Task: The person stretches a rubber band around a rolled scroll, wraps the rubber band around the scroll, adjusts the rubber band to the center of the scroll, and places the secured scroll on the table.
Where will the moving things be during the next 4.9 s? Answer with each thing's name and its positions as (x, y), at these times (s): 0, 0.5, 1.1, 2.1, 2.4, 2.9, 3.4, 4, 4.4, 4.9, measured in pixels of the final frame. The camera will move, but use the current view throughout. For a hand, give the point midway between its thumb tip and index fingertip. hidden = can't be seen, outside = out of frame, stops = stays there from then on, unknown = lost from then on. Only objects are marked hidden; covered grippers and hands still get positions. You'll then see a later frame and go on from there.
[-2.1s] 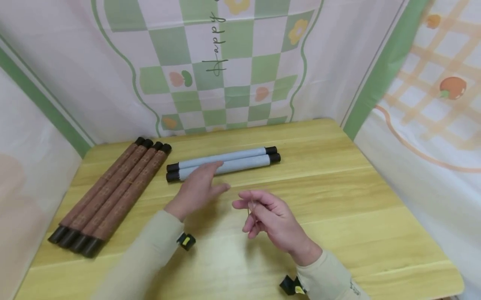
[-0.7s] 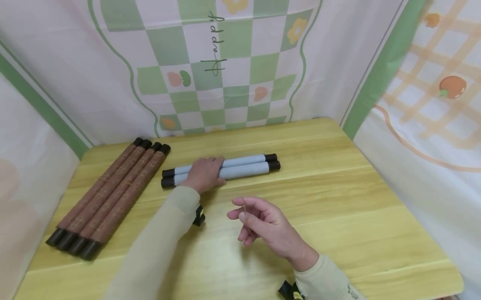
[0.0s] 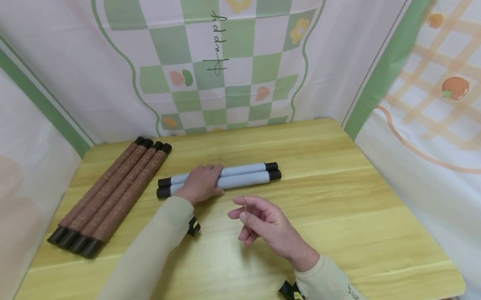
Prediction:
light blue rolled scroll: (219, 180) (219, 182) (219, 183) (212, 196) (213, 202) (218, 207) (216, 208) (214, 208) stops
thin rubber band: (245, 208) (244, 208) (246, 208) (290, 181) (286, 184) (273, 203) (269, 203) (266, 198) (263, 187) (261, 188)
left hand: (234, 179) (238, 181) (244, 179) (237, 190) (236, 196) (243, 204) (244, 205) (241, 203) (240, 197) (242, 195)
right hand: (248, 210) (246, 210) (249, 210) (294, 178) (290, 182) (277, 202) (277, 202) (283, 188) (287, 192) (275, 210)

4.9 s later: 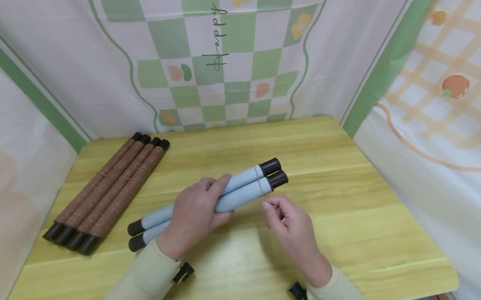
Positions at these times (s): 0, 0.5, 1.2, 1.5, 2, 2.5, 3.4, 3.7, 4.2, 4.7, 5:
light blue rolled scroll: (210, 204) (202, 198) (200, 197) (203, 200) (205, 201) (195, 189) (206, 204) (206, 206) (197, 211) (197, 215) (197, 216)
thin rubber band: (261, 185) (257, 194) (256, 185) (257, 182) (254, 186) (245, 178) (262, 199) (265, 203) (269, 202) (259, 209) (259, 209)
left hand: (241, 192) (232, 187) (229, 186) (231, 190) (233, 193) (221, 182) (229, 197) (229, 200) (231, 210) (235, 213) (236, 213)
right hand: (274, 207) (278, 228) (272, 204) (263, 222) (258, 233) (288, 231) (291, 185) (291, 176) (275, 188) (264, 202) (267, 202)

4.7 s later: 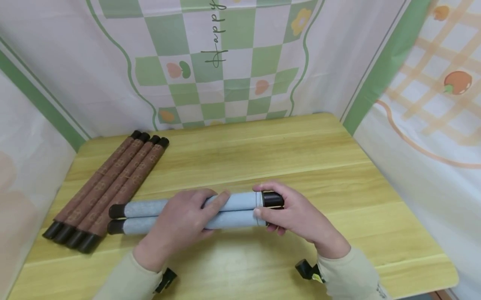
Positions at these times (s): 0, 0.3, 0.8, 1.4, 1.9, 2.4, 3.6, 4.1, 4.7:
light blue rolled scroll: (197, 214) (197, 215) (197, 211) (196, 215) (193, 216) (193, 217) (200, 227) (201, 228) (204, 230)
thin rubber band: (259, 208) (258, 207) (258, 196) (257, 192) (256, 193) (255, 199) hidden hidden hidden
left hand: (235, 211) (236, 212) (234, 203) (234, 203) (233, 205) (232, 206) (237, 220) stops
right hand: (264, 200) (267, 201) (280, 187) (274, 195) (275, 194) (270, 200) (270, 214) (267, 217) (257, 219)

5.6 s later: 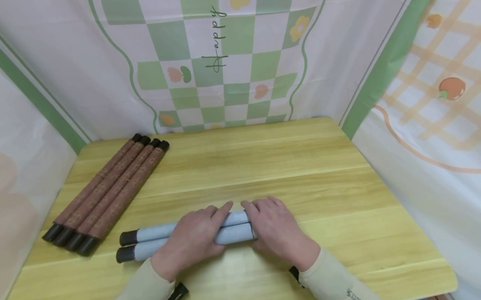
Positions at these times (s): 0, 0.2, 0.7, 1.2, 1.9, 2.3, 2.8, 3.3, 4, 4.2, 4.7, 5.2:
light blue rolled scroll: (207, 233) (207, 232) (215, 227) (221, 227) (220, 228) (219, 229) (223, 230) (226, 230) (219, 222) (223, 221) (224, 225) (226, 226)
thin rubber band: (252, 229) (252, 225) (258, 220) (264, 218) hidden hidden hidden hidden (252, 216) (253, 215) (258, 225) hidden
left hand: (239, 223) (238, 223) (226, 224) (216, 228) (216, 227) (216, 229) (220, 230) (225, 230) (215, 222) (212, 223) (214, 226) (216, 228)
right hand: (258, 222) (265, 221) (272, 218) (276, 219) (271, 221) (268, 223) (258, 225) (251, 227) (272, 216) (273, 215) (269, 220) (259, 224)

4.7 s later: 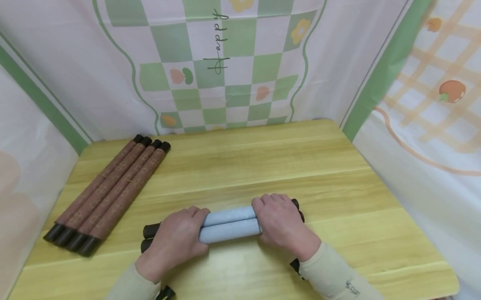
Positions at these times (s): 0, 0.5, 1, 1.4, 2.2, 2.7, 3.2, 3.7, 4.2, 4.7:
light blue rolled scroll: (225, 226) (227, 227) (230, 228) (236, 229) (231, 220) (231, 221) (231, 225) (235, 227) (238, 228) (232, 221)
thin rubber band: (259, 226) hidden hidden hidden (248, 217) (249, 219) hidden hidden hidden (238, 219)
left hand: (215, 227) (217, 229) (221, 230) (226, 230) (219, 222) (218, 224) (219, 227) (222, 230) (225, 229) (220, 222)
right hand: (270, 221) (260, 225) (254, 228) (248, 230) (266, 217) (268, 220) (259, 227) (251, 230) (240, 231) (254, 222)

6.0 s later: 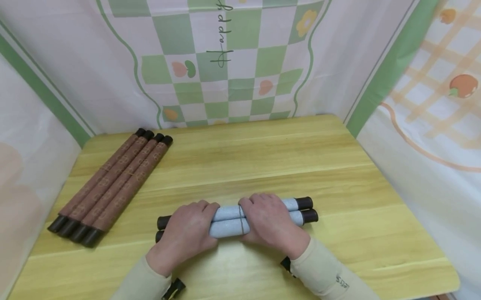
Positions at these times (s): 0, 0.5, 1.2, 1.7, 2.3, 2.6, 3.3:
light blue rolled scroll: (237, 220) (237, 219) (208, 205) (168, 188) (148, 187) stops
thin rubber band: (241, 219) (243, 217) (215, 203) (174, 184) (154, 179) stops
left hand: (225, 221) (226, 225) (200, 215) (165, 203) (150, 204) stops
right hand: (252, 222) (254, 216) (255, 194) (259, 191) (258, 195) (258, 196) unknown

